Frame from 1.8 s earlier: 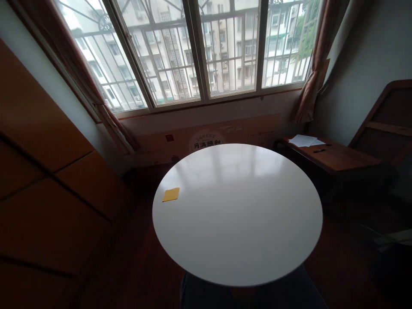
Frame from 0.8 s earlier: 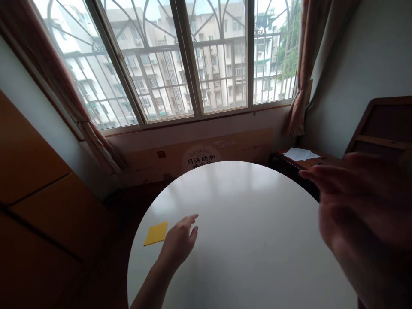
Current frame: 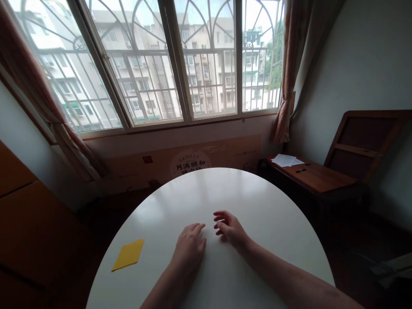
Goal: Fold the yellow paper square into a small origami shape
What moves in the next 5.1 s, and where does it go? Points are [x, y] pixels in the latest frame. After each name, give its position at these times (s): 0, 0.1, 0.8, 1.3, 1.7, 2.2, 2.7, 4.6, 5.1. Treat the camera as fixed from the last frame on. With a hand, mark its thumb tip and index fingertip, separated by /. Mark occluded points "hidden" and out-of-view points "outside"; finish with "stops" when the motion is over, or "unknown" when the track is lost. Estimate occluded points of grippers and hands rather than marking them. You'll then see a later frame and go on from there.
left hand: [203, 239]/[205, 226] [203, 239]/[206, 227] [152, 235]/[148, 234] [144, 245]/[136, 247] [144, 244]/[138, 244] [143, 244]/[140, 240] [148, 242]/[141, 242] unknown
right hand: [217, 225]/[214, 216] [219, 224]/[215, 216] [227, 222]/[224, 216] [227, 225]/[224, 220] [226, 226]/[222, 221] [224, 229]/[219, 225] stops

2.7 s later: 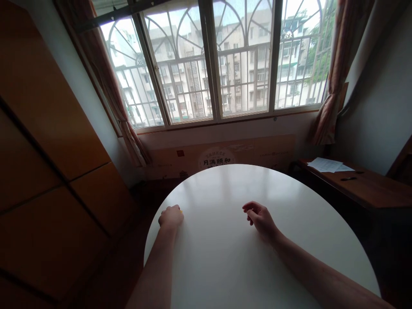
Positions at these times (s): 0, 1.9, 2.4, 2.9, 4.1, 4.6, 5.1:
yellow paper square: hidden hidden hidden [181, 212] [219, 203] [234, 205] [233, 206]
right hand: [248, 213]/[243, 210] [250, 213]/[244, 210] [249, 212]/[244, 209] [250, 212]/[245, 209] [245, 206]/[243, 203] [250, 204]/[250, 189] [240, 220]/[238, 206]

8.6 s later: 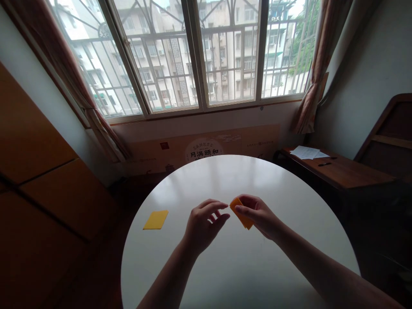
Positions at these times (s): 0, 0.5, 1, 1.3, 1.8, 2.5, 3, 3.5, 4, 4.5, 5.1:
left hand: [228, 215]/[230, 208] [232, 220]/[234, 212] [233, 221]/[233, 216] [232, 221]/[232, 216] [233, 220]/[233, 216] [232, 219]/[234, 214] [233, 219]/[235, 215] [233, 219]/[236, 216] [233, 215]/[234, 215] [233, 214]/[232, 216] [231, 215]/[230, 218]
right hand: [235, 208]/[232, 207] [238, 218]/[238, 204] [238, 215]/[239, 207] [238, 217]/[236, 207] [238, 218]/[234, 204] [239, 220]/[236, 201] [238, 220]/[234, 201] [238, 220]/[235, 200] [237, 214]/[239, 197] [233, 216]/[234, 197] [235, 212]/[235, 195]

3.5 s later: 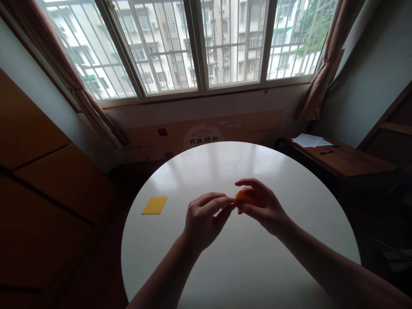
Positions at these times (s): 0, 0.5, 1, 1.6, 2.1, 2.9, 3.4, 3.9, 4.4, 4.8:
yellow paper square: [243, 199] [244, 197] [242, 199] [241, 207] [240, 210] [239, 208] [242, 215] [244, 220] [243, 224] [242, 223]
left hand: [233, 207]/[237, 204] [233, 202]/[234, 202] [233, 202]/[232, 204] [231, 202]/[229, 205] [232, 203]/[231, 207] [231, 201]/[230, 202] [233, 204]/[233, 209] [237, 208]/[236, 212] stops
right hand: [239, 207]/[236, 186] [237, 201]/[240, 184] [233, 204]/[234, 184] [236, 200]/[236, 182] [237, 198]/[236, 181] [231, 201]/[232, 203] [236, 205]/[238, 207] [238, 208]/[239, 210] stops

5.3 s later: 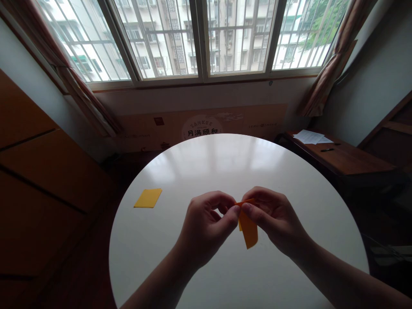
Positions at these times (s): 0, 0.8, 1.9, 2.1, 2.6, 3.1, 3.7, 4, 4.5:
yellow paper square: [248, 225] [245, 223] [237, 207] [237, 205] [236, 205] [233, 214] [218, 194] [216, 194] [239, 199]
left hand: [241, 208]/[239, 213] [240, 207]/[239, 211] [233, 197]/[232, 202] [232, 195]/[231, 201] [232, 195]/[230, 201] [233, 198]/[232, 203] [209, 178]/[208, 182] [211, 177]/[208, 183] [215, 181]/[222, 189]
right hand: [241, 208]/[241, 209] [240, 208]/[240, 207] [241, 196]/[239, 197] [239, 197]/[235, 194] [239, 198]/[236, 199] [229, 205]/[229, 208] [228, 207]/[228, 212] [233, 203]/[228, 183] [241, 198]/[241, 195]

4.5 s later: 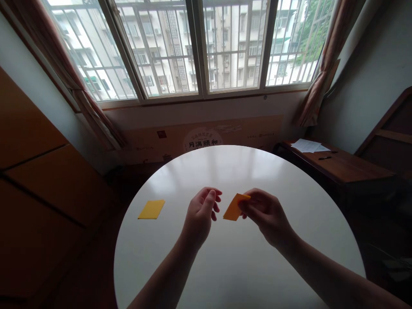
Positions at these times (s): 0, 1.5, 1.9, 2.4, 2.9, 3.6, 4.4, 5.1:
yellow paper square: [236, 207] [243, 218] [244, 222] [245, 222] [246, 221] [246, 221] [243, 216] [242, 218]
left hand: [215, 191]/[222, 198] [234, 209]/[234, 211] [228, 211]/[233, 208] [228, 213]/[236, 211] [230, 215]/[236, 211] [230, 214]/[236, 210] [236, 210]/[233, 215] [231, 212]/[231, 217]
right hand: [239, 206]/[239, 203] [238, 210]/[238, 215] [237, 214]/[238, 219] [236, 215]/[237, 220] [235, 214]/[235, 218] [236, 213]/[236, 217] [233, 216]/[237, 216] [241, 206]/[242, 209]

